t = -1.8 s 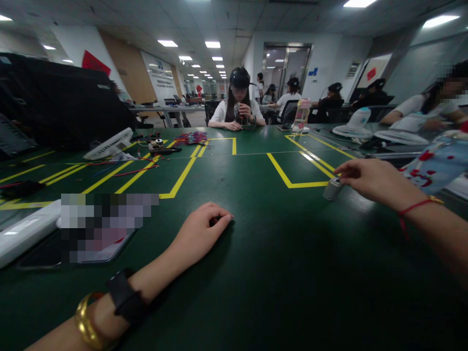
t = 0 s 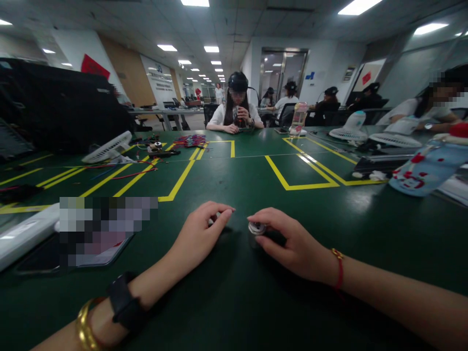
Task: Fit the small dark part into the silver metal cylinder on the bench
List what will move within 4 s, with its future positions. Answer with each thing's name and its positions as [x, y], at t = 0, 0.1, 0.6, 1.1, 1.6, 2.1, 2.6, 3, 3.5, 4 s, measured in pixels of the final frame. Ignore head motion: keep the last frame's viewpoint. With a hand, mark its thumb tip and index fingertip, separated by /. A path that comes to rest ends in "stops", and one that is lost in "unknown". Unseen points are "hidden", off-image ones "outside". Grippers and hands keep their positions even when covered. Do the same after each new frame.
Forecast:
silver metal cylinder: [256, 232] [257, 229] [260, 232] [266, 230] [266, 230] [354, 189] [355, 190] stops
small dark ring-shaped part: [257, 225] [257, 224] [250, 214] [256, 240] [251, 239] [251, 239] [251, 239] hidden hidden hidden
left hand: [232, 213]/[238, 213] [243, 215]/[251, 214] [249, 214]/[249, 214] [254, 241]/[256, 237] [224, 207]/[227, 208] [226, 209]/[228, 213] stops
right hand: [261, 242]/[248, 222] [262, 242]/[253, 213] [261, 247]/[253, 219] [265, 242]/[261, 220] [266, 246]/[261, 222] [343, 195]/[350, 187] unknown

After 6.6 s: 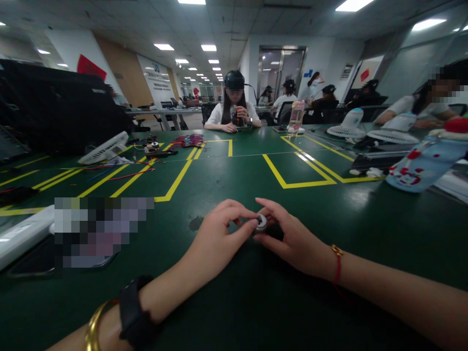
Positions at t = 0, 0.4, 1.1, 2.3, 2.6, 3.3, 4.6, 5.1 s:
silver metal cylinder: [261, 225] [257, 227] [282, 207] [351, 186] [351, 186] [351, 186] [262, 216] [252, 232]
small dark ring-shaped part: [259, 218] [245, 207] [248, 234] hidden hidden hidden [267, 207] [259, 209]
left hand: [256, 223]/[262, 219] [244, 213]/[247, 213] [243, 232]/[249, 223] [215, 205]/[219, 202] [215, 205]/[219, 202] [216, 206]/[220, 204] [218, 207]/[222, 205] [249, 220]/[257, 212]
right hand: [260, 239]/[256, 200] [259, 242]/[251, 219] [279, 214]/[282, 197] [256, 251]/[232, 243] [272, 223]/[254, 222] [349, 173]/[357, 175] [269, 220]/[263, 195] [256, 245]/[249, 223]

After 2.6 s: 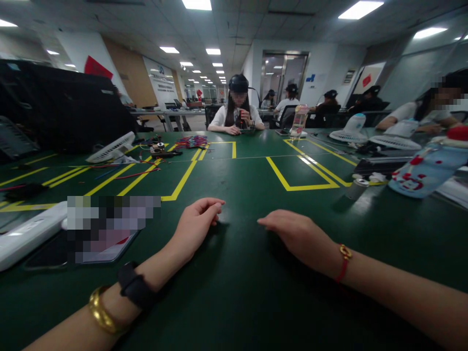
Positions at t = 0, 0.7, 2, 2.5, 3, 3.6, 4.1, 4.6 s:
silver metal cylinder: [357, 189] [357, 189] [269, 217] [260, 232] [261, 232] [270, 224] [342, 182] [345, 183]
small dark ring-shaped part: hidden hidden [273, 208] [265, 210] [257, 212] [257, 239] stops
left hand: [222, 205]/[225, 203] [222, 206]/[226, 204] [225, 207]/[228, 205] [256, 220]/[264, 213] [252, 214]/[257, 216] [256, 238]/[259, 237] [218, 201]/[221, 201] [220, 205]/[224, 204]
right hand: [278, 224]/[260, 222] [352, 177]/[360, 180] [276, 221]/[269, 197] [262, 245]/[255, 224] [263, 249]/[257, 222] [271, 234]/[265, 210] [333, 181]/[340, 176] [336, 184]/[346, 175]

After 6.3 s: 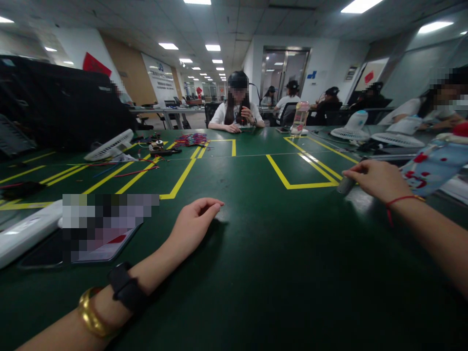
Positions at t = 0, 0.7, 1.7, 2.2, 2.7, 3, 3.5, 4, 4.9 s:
silver metal cylinder: [346, 185] [346, 184] [347, 184] [351, 183] [259, 226] [258, 227] [259, 227] [271, 218] [352, 186]
small dark ring-shaped part: hidden hidden hidden hidden hidden [258, 221] [254, 207] [251, 236] hidden
left hand: [220, 204]/[223, 204] [221, 204]/[224, 204] [221, 204]/[224, 205] [221, 204]/[224, 205] [222, 204]/[225, 205] [240, 211]/[247, 210] [252, 211]/[255, 211] [247, 229]/[252, 223] [223, 204]/[226, 206]
right hand: [343, 174]/[350, 174] [346, 168]/[339, 172] [352, 168]/[344, 170] [343, 179]/[352, 174] [262, 232]/[258, 213] [258, 246]/[259, 207] [259, 243]/[255, 208] [274, 223]/[270, 203] [262, 235]/[251, 240]

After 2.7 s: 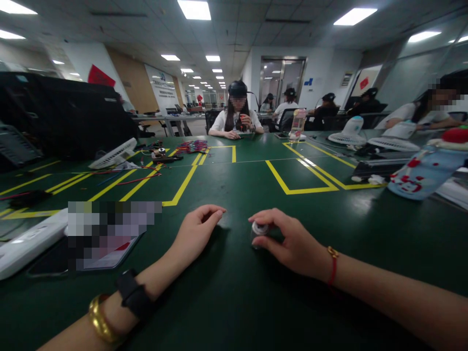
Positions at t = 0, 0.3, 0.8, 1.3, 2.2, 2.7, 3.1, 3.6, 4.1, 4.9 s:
silver metal cylinder: [259, 232] [258, 233] [259, 233] [270, 224] [348, 191] [348, 191] [348, 191] [348, 191] [348, 191] [253, 233]
small dark ring-shaped part: hidden [258, 228] [253, 213] [251, 242] hidden hidden hidden hidden hidden [253, 227]
left hand: [222, 211]/[225, 212] [240, 218]/[247, 217] [251, 218]/[255, 218] [247, 235]/[251, 229] [223, 211]/[226, 212] [224, 212]/[227, 214] [225, 212]/[228, 214] [225, 213]/[227, 215] [225, 213]/[228, 215] [234, 217]/[240, 217]
right hand: [261, 238]/[258, 220] [258, 252]/[258, 214] [259, 249]/[254, 214] [272, 229]/[269, 209] [261, 241]/[251, 246] [353, 179]/[347, 179] [354, 177]/[353, 175] [351, 181]/[352, 175] [352, 179]/[353, 176] [257, 249]/[249, 218]

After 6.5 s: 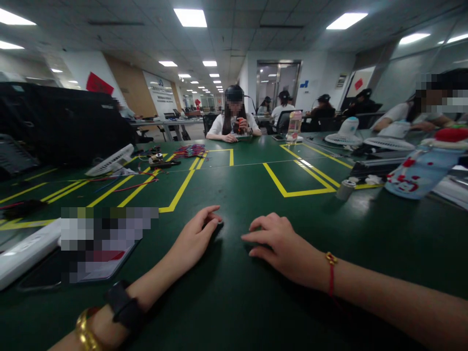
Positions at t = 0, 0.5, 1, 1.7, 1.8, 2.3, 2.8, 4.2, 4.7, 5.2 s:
silver metal cylinder: [345, 190] [345, 190] [342, 191] [247, 234] [246, 232] [253, 232] [259, 233] [342, 192] stops
left hand: [217, 218]/[220, 207] [218, 217]/[222, 210] [217, 218]/[221, 211] [222, 224]/[229, 221] [232, 232]/[239, 227] [249, 228]/[256, 227] [246, 241]/[250, 240] [214, 217]/[220, 216] stops
right hand: [256, 246]/[247, 237] [348, 178]/[349, 179] [342, 179]/[347, 183] [255, 250]/[246, 233] [252, 252]/[245, 230] [254, 247]/[251, 223] [262, 247]/[255, 229] [353, 181]/[352, 180] [348, 182]/[350, 184] [336, 193]/[342, 186]

